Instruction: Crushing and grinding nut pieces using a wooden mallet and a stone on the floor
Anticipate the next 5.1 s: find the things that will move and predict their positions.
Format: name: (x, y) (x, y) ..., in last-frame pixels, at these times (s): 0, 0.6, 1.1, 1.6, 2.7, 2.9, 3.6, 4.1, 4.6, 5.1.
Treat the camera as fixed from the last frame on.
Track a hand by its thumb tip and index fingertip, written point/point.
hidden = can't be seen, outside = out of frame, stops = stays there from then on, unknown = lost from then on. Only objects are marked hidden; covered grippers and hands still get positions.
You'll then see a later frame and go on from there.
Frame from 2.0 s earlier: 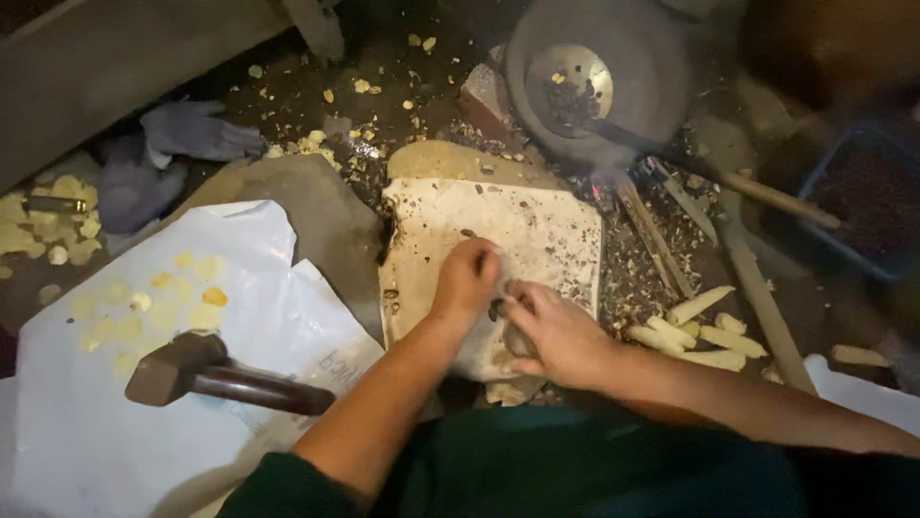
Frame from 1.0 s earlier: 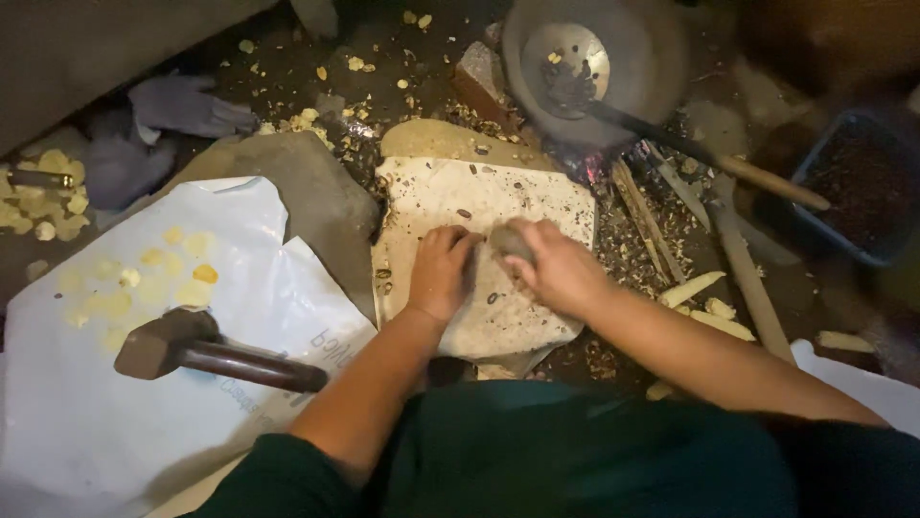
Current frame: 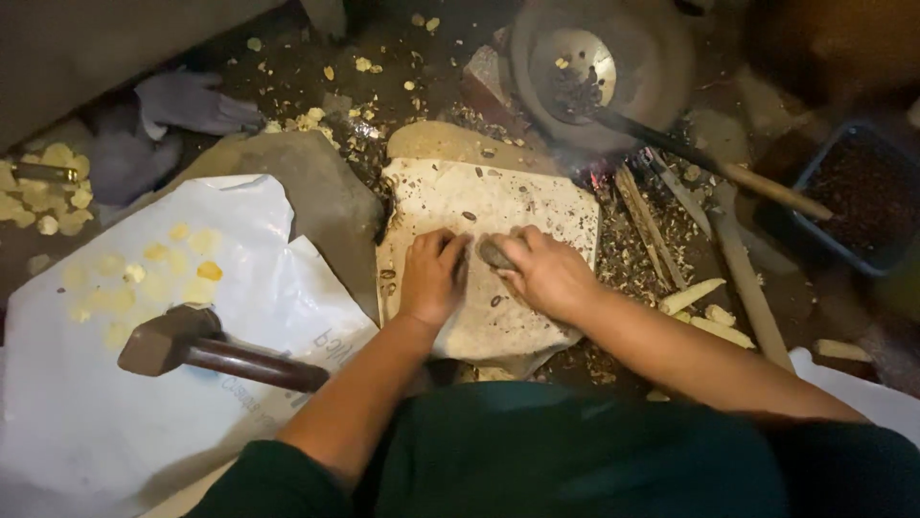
round grey stone: (497, 253) (501, 245) (483, 250) (495, 234) (480, 205) (474, 205) (473, 231) (490, 225) (532, 232) (508, 225)
left hand: (468, 263)/(471, 237) (459, 250)/(460, 239) (465, 257)/(458, 235) (448, 253)/(450, 245) (448, 253)/(449, 246) (463, 254)/(461, 248) (461, 272)/(439, 228) (495, 312)/(489, 283) (492, 239)/(483, 230) (471, 263)/(465, 250)
right hand: (504, 263)/(500, 231) (508, 260)/(512, 231) (490, 262)/(484, 226) (498, 249)/(507, 220) (478, 215)/(496, 194) (475, 210)/(494, 190) (477, 244)/(482, 213) (488, 235)/(499, 212) (532, 248)/(542, 218) (509, 239)/(519, 207)

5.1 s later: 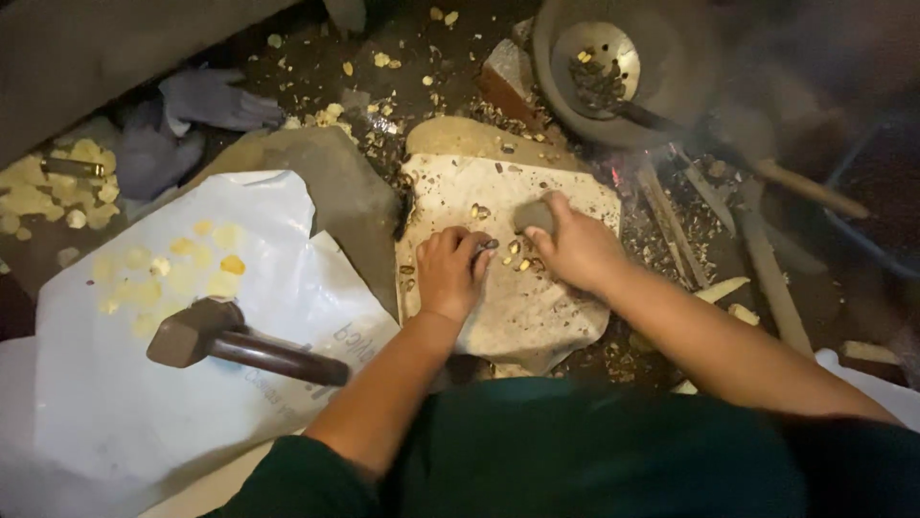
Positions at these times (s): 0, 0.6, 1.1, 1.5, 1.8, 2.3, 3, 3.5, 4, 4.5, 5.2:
round grey stone: (533, 219) (558, 224) (563, 214) stops
dark brown mallet: (229, 344) (229, 344) (229, 344) (229, 344) (229, 344) (229, 344) (229, 344) (229, 344) (229, 344) (203, 315) (226, 248)
left hand: (492, 256)/(486, 243) (494, 244)/(488, 235) (489, 209)/(492, 197) (479, 224)/(485, 211) (473, 225)/(480, 210) (506, 265)/(511, 250) (498, 247)/(494, 251) (475, 213)/(495, 215) (303, 241)/(313, 248) (145, 281)/(139, 263) (204, 260)/(204, 249)
right hand: (533, 233)/(544, 201) (548, 243)/(555, 209) (602, 124)/(603, 108) (515, 253)/(519, 250) (520, 247)/(517, 236) (534, 266)/(530, 254) (524, 268)/(514, 260) (510, 238)/(503, 230) (413, 292)/(402, 291) (219, 334)/(241, 294) (250, 259)/(283, 265)

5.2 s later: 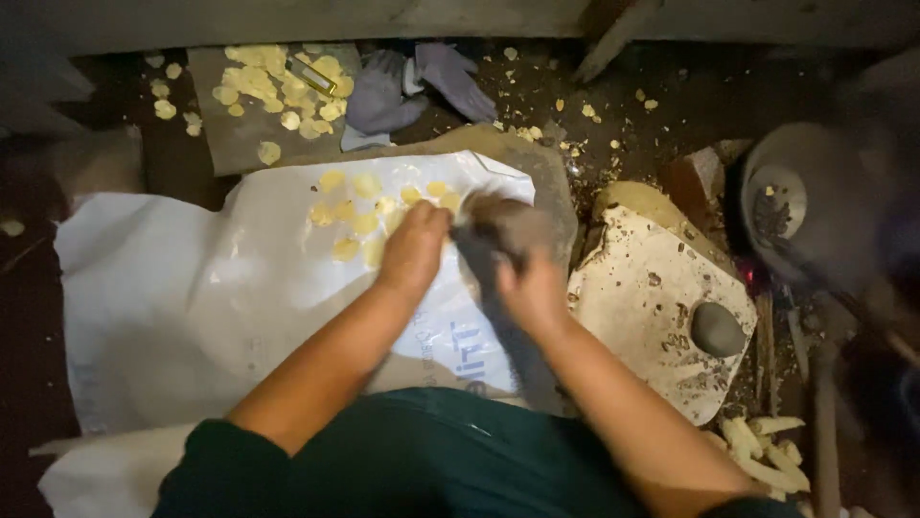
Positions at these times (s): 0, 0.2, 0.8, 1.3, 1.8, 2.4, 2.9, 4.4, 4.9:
dark brown mallet: (509, 245) (498, 239) (515, 232) (539, 233) (491, 263) (498, 247) (509, 245) (503, 247) (526, 188)
left hand: (447, 233)/(449, 222) (411, 236)/(414, 222) (409, 238)/(400, 229) (458, 259)/(456, 249) (409, 235)/(410, 221) (404, 233)/(402, 229) (443, 275)/(442, 241) (431, 216)/(427, 209) (469, 192)/(471, 177)
right hand: (505, 259)/(522, 277) (489, 259)/(514, 255) (499, 245)/(526, 235) (513, 255)/(537, 264) (482, 280)/(507, 271) (484, 266)/(511, 261) (494, 268)/(519, 263) (487, 267)/(511, 260) (519, 210)/(546, 219)

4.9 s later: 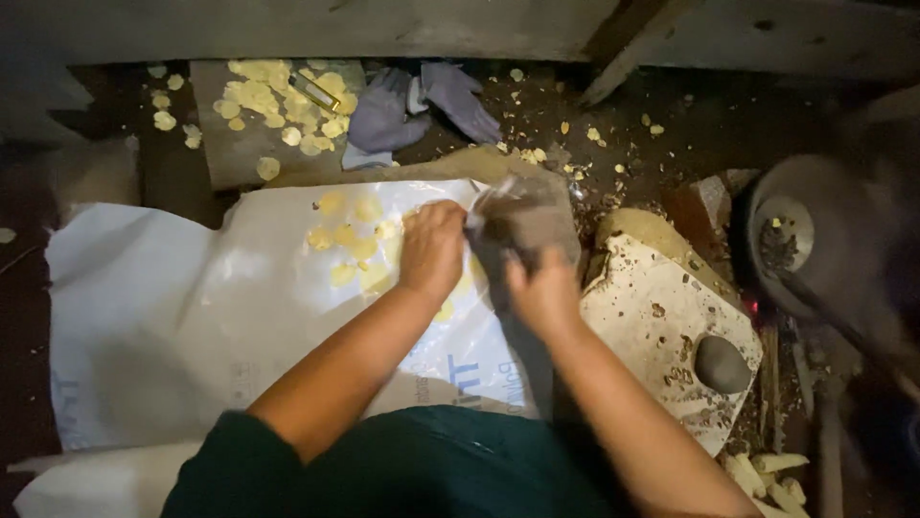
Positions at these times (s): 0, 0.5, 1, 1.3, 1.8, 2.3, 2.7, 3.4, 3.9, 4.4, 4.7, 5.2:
dark brown mallet: (520, 239) (533, 222) (520, 223) (510, 227) (545, 206) (490, 218) (484, 227) (485, 228) (489, 255) (495, 273) stops
left hand: (461, 238)/(463, 223) (397, 258)/(396, 226) (388, 249)/(384, 240) (375, 264)/(376, 258) (453, 225)/(455, 188) (415, 281)/(393, 232) (421, 288)/(393, 239) (425, 292)/(398, 241) (428, 305)/(405, 249) (537, 337)/(557, 256) (715, 408)/(747, 398) (733, 465)/(748, 429)
right hand: (513, 259)/(540, 267) (509, 245)/(539, 247) (500, 253)/(529, 248) (497, 253)/(523, 251) (520, 238)/(544, 237) (478, 242)/(505, 237) (474, 245)/(501, 238) (479, 238)/(505, 238) (484, 280)/(509, 275) (882, 391)/(917, 400) (916, 381)/(919, 380) (804, 291)/(822, 286)

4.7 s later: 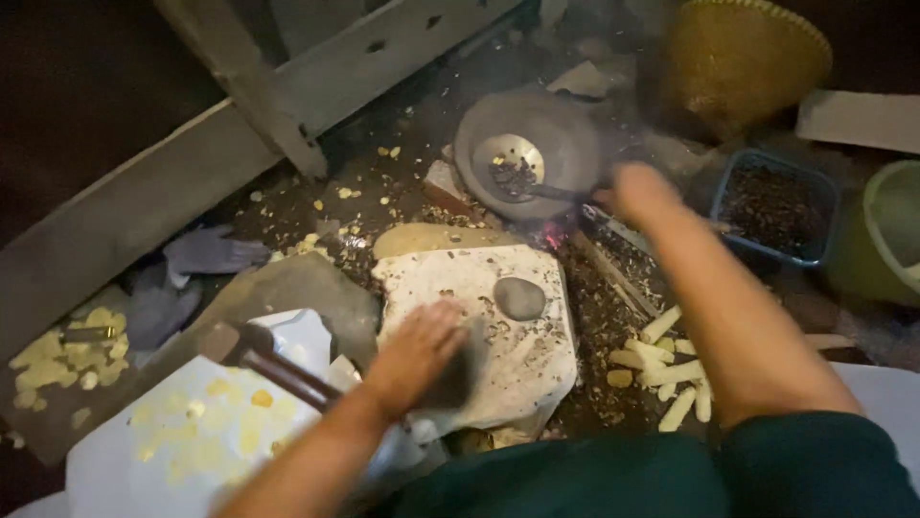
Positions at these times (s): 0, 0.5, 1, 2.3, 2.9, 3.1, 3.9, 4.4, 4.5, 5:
round grey stone: (519, 298) (519, 298) (519, 298) (477, 326) (476, 340) (471, 349) (463, 337) (446, 343) stops
left hand: (447, 356)/(465, 328) (517, 377)/(517, 337) (460, 302)/(454, 278) (448, 358)/(445, 348) (442, 360)/(441, 352) (452, 359)/(445, 352) (430, 361)/(430, 352) (438, 363)/(428, 343) (429, 364)/(430, 347) (430, 359)/(430, 353)
right hand: (603, 202)/(614, 196) (526, 189)/(540, 173) (523, 210)/(527, 201) (475, 347)/(469, 314) (473, 354)/(471, 327) (475, 365)/(461, 336) (464, 354)/(461, 327) (453, 357)/(443, 328) stops

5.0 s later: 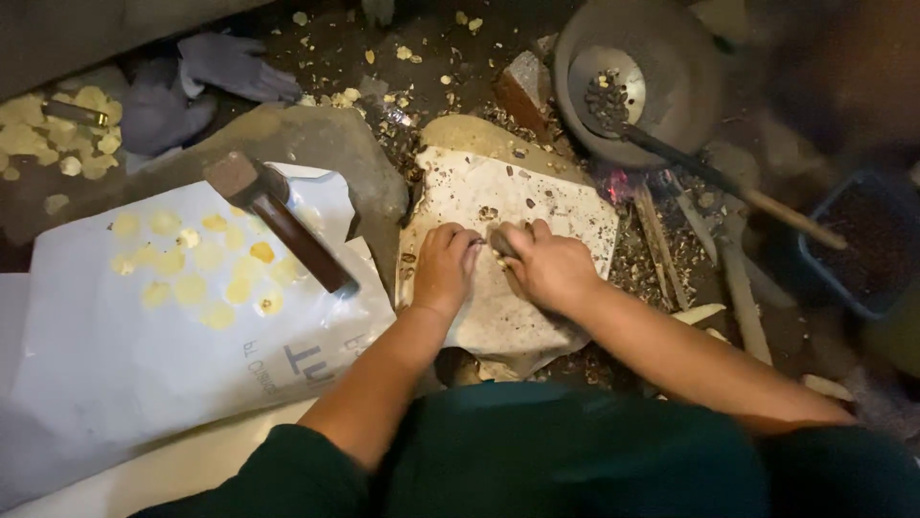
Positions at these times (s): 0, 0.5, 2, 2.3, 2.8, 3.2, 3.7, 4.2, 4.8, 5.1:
round grey stone: (505, 242) (492, 245) (484, 226) (509, 200) (509, 203) (521, 204) stops
left hand: (477, 250)/(479, 244) (466, 253)/(471, 235) (480, 261)/(457, 219) (481, 260)/(459, 217) (476, 260)/(458, 218) (482, 258)/(486, 233) (482, 244)/(481, 234) (483, 239)/(490, 240) (504, 257)/(505, 252) (503, 240)/(504, 237)
right hand: (512, 259)/(506, 225) (502, 258)/(492, 223) (493, 248)/(492, 217) (513, 226)/(496, 197) (518, 240)/(507, 189) (497, 253)/(502, 248) (521, 271)/(521, 260) (546, 269)/(548, 262) (541, 265)/(536, 258) (531, 267)/(530, 251)

